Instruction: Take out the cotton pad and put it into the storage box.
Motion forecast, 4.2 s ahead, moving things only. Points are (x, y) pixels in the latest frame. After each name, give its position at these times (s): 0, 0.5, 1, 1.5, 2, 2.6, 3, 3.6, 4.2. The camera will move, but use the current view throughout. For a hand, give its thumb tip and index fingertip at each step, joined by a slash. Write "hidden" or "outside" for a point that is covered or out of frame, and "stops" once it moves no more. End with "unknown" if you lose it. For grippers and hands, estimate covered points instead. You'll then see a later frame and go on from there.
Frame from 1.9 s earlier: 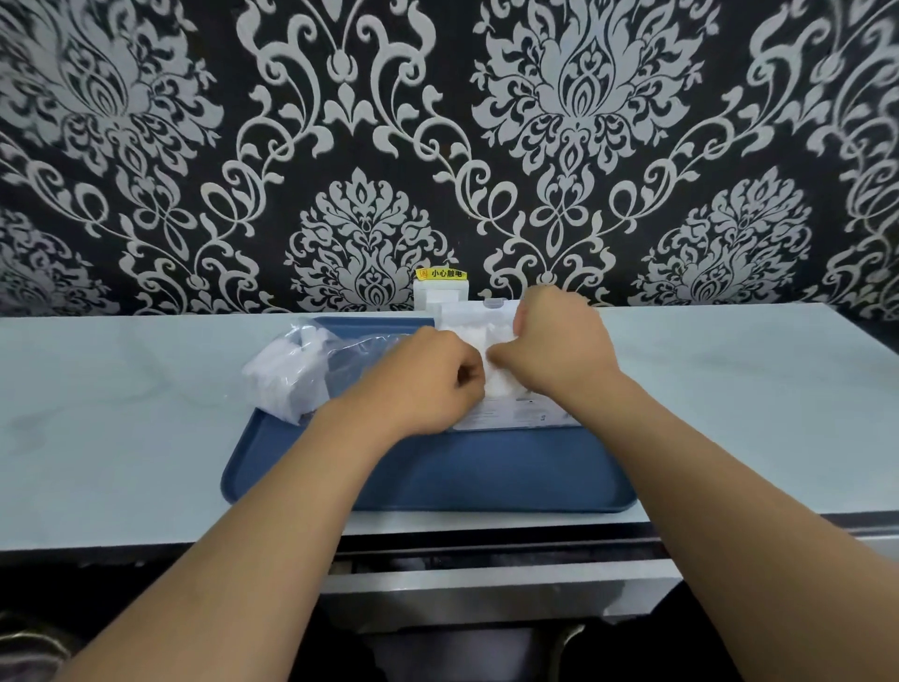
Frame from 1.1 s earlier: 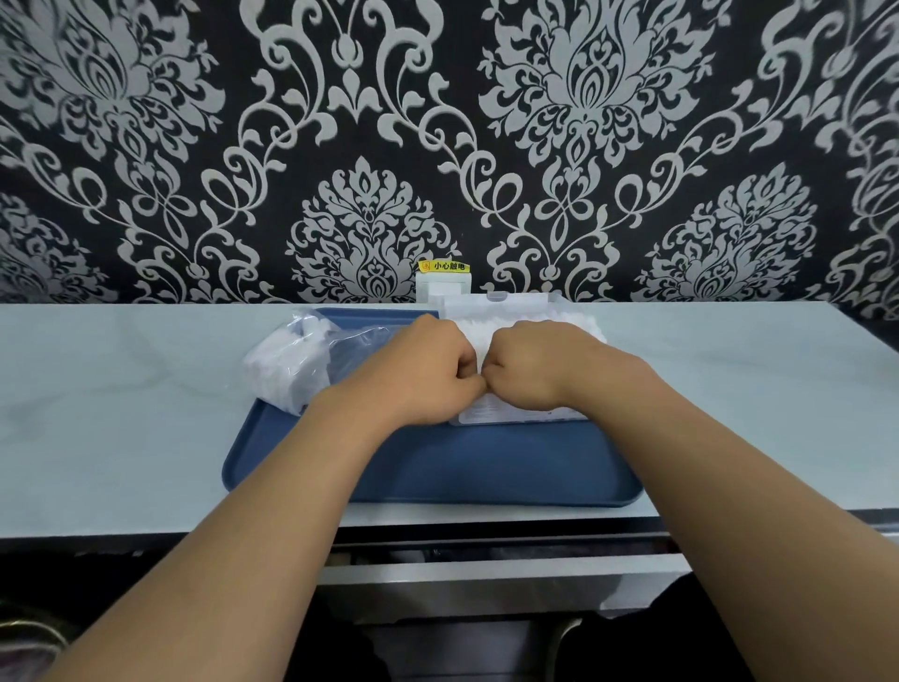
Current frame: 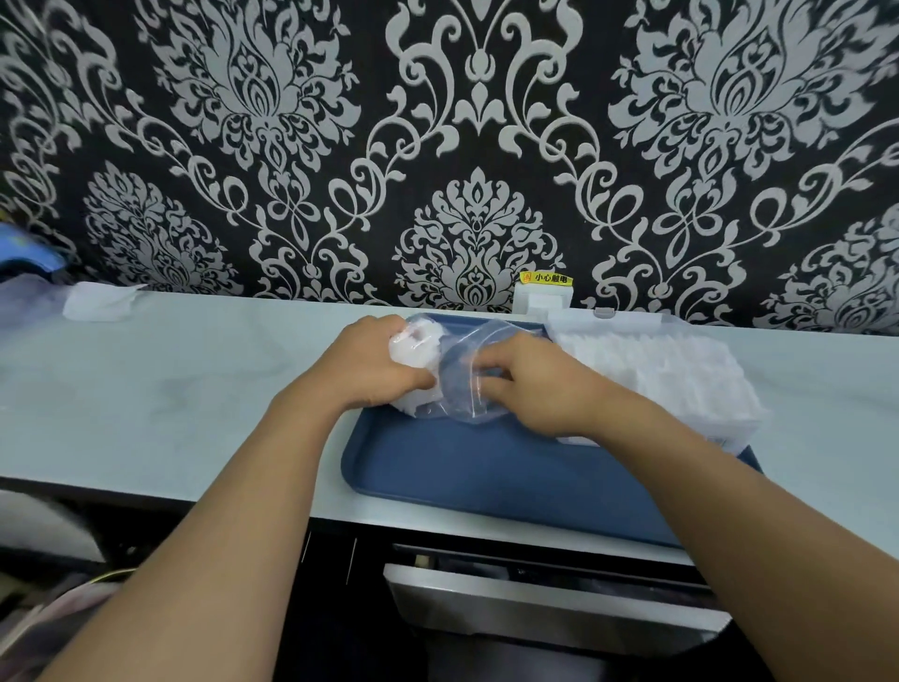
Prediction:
clear plastic zip bag: (452, 370) (461, 380) (483, 370) (501, 386) (514, 378) stops
stack of white cotton pads: hidden (453, 373) (485, 359) (584, 317) (596, 317) (597, 321) (590, 344) (599, 345) (613, 326)
left hand: (438, 377)/(419, 351) (429, 370)/(446, 366) (448, 363)/(472, 351) (470, 324)/(448, 278) (565, 284)/(582, 297) (574, 309)/(591, 315) (585, 314)/(599, 319) (582, 316)/(597, 322) (589, 339)/(624, 310)
right hand: (476, 382)/(482, 401) (491, 373)/(441, 338) (504, 366)/(487, 356) (583, 315)/(580, 281) (598, 334)/(612, 266) (624, 305)/(624, 289) (605, 315)/(602, 307) (617, 325)/(611, 322) (631, 297)/(629, 293)

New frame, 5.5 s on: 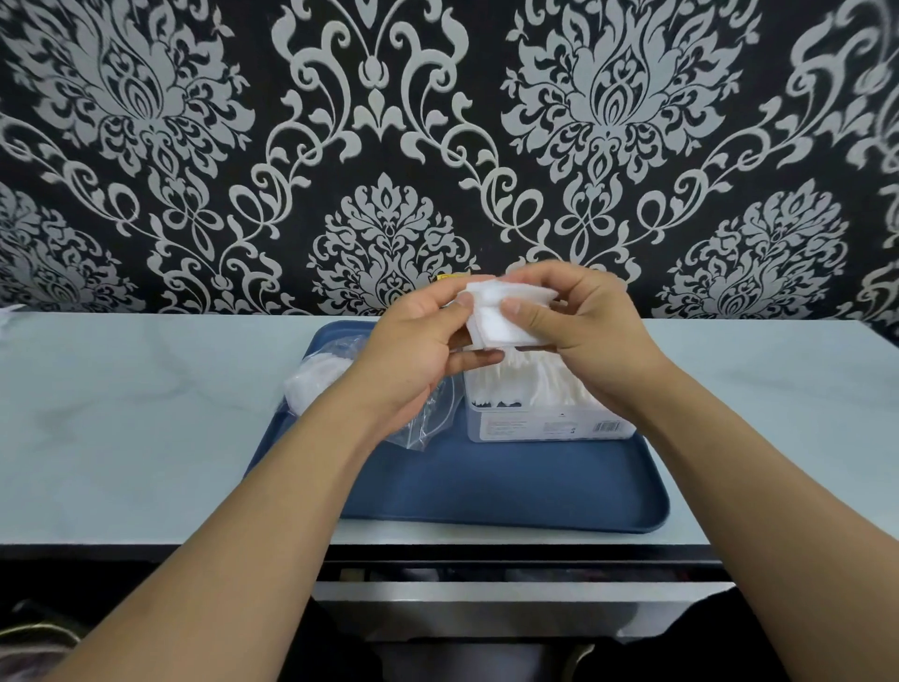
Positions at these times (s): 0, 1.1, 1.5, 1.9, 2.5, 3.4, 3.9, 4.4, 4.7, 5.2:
clear plastic zip bag: (358, 385) (358, 385) (358, 385) (369, 391) (373, 361) (438, 345) (431, 334) (393, 372) (358, 362) (358, 362)
stack of white cotton pads: (506, 314) (503, 366) hidden hidden hidden hidden hidden hidden hidden hidden
thick wad of white cotton pads: hidden hidden hidden hidden (378, 358) (425, 359) (450, 337) (506, 366) (511, 371) (521, 385)
small square stack of white cotton pads: hidden hidden hidden hidden hidden hidden (384, 331) (352, 366) (337, 373) (337, 373)
left hand: (463, 292)/(495, 285) (508, 419)/(487, 422) (478, 340)/(470, 346) (381, 377)/(328, 346) (384, 315)/(389, 337) (410, 323)/(419, 331) (380, 306)/(386, 327) (341, 355)/(322, 348) (492, 366)/(483, 338) (488, 394)/(493, 360)
right hand: (506, 307)/(500, 280) (508, 391)/(527, 326) (495, 346)/(504, 313) (455, 378)/(431, 379) (425, 361)/(431, 360) (441, 376)/(442, 341) (455, 350)/(452, 344) (511, 355)/(535, 353) (496, 354)/(532, 351) (506, 369)/(536, 362)

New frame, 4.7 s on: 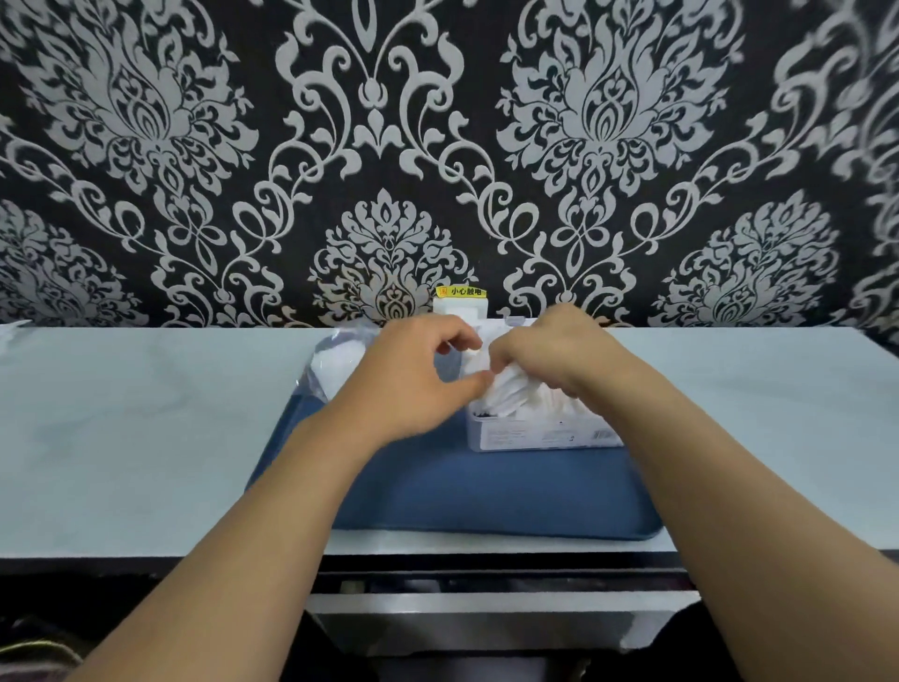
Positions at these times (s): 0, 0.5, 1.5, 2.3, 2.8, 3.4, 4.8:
clear plastic zip bag: (341, 363) (341, 363) (341, 363) (341, 363) (341, 363) (341, 363) (384, 378)
small square stack of white cotton pads: (334, 368) (334, 368) (334, 368) (334, 368) (334, 368) (334, 368) (347, 391)
left hand: (490, 375)/(481, 348) (487, 403)/(492, 370) (484, 398)/(483, 406) (467, 388)/(469, 395) (520, 393)/(457, 405) (539, 393)/(506, 394) (351, 391)/(323, 393)
right hand: (494, 364)/(530, 360) (505, 378)/(533, 371) (497, 365)/(524, 366) (528, 373)/(480, 373) (516, 401)/(502, 409) (532, 379)/(504, 383) (458, 367)/(459, 362)

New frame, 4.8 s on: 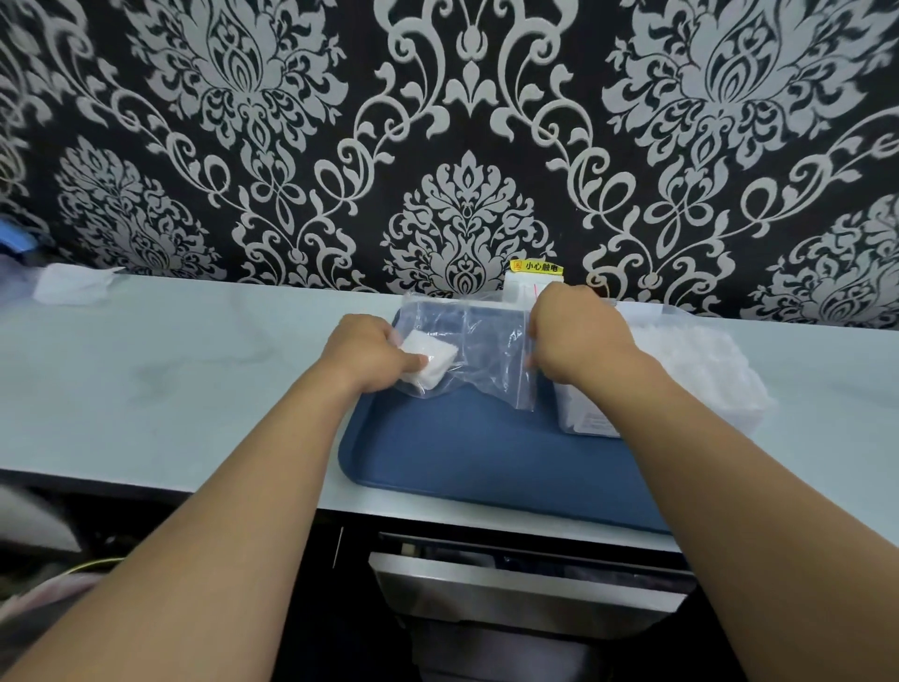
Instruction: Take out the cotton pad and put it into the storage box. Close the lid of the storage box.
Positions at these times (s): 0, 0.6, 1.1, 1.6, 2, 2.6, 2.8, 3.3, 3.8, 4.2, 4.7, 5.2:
clear plastic zip bag: (466, 349) (441, 334) (473, 302) (471, 358) (451, 359) stops
small square stack of white cotton pads: (427, 359) (427, 348) (512, 300) (632, 320) (609, 364) (597, 388) (593, 389) hidden hidden hidden hidden hidden
left hand: (425, 359)/(395, 359) (398, 300)/(402, 312) (428, 280)/(438, 287) (419, 338)/(377, 306) (569, 340)/(562, 314) (593, 425)/(571, 366) (595, 424)/(570, 354) (608, 368)/(567, 359) (632, 349)/(614, 295) (638, 343)/(619, 308) (628, 329)/(613, 300) (560, 318)/(564, 320)
right hand: (539, 344)/(542, 339) (455, 349)/(467, 342) (496, 316)/(492, 308) (623, 340)/(615, 329) (613, 373)/(578, 361) (598, 386)/(561, 379) (599, 378)/(562, 373) (600, 383)/(584, 347) (662, 319)/(677, 290) (634, 315)/(642, 292) (631, 310)/(636, 303) (705, 343)/(702, 348)

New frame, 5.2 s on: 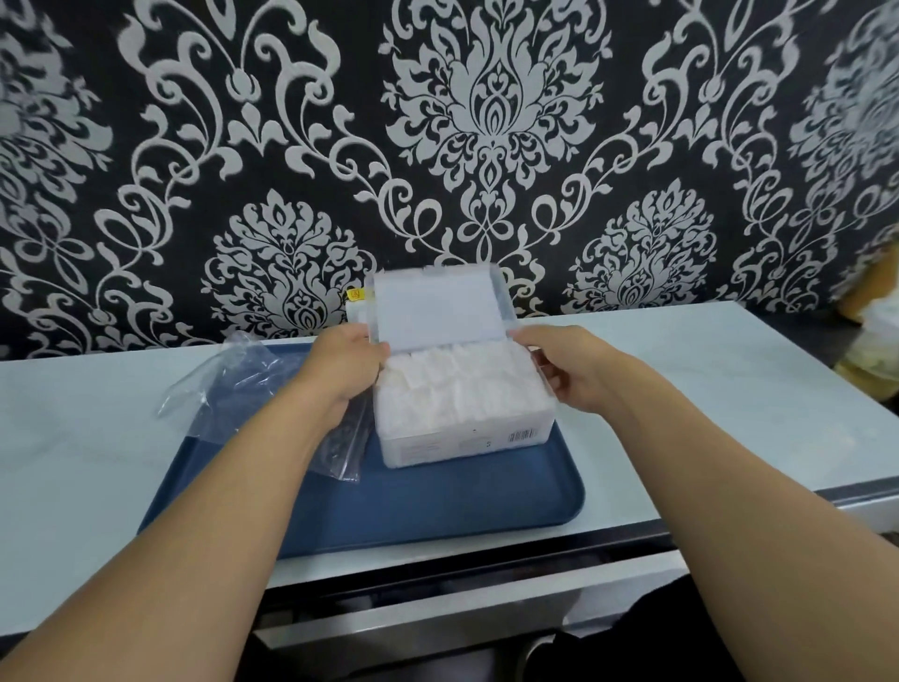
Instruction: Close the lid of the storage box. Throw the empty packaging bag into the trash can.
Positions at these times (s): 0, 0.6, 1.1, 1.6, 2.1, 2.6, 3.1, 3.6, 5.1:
clear plastic zip bag: (260, 404) (260, 404) (260, 404) (260, 404) (260, 404) (260, 404) (256, 440) (269, 403) outside
plastic storage box with hinged lid: (464, 401) (460, 398) (456, 406) (460, 397) (463, 390) (457, 376) (453, 370) (453, 370) hidden
left hand: (385, 343)/(392, 344) (393, 359)/(385, 342) (412, 414)/(398, 366) (406, 392)/(410, 359) (411, 382)/(399, 344) (414, 367)/(388, 343) (341, 480)/(309, 389) (297, 446)/(357, 416) outside
right hand: (514, 345)/(511, 350) (519, 337)/(517, 341) (502, 379)/(503, 379) (503, 380)/(503, 380) (469, 380)/(503, 345) (461, 372)/(490, 345) (405, 400)/(393, 334) (398, 398)/(385, 334) outside

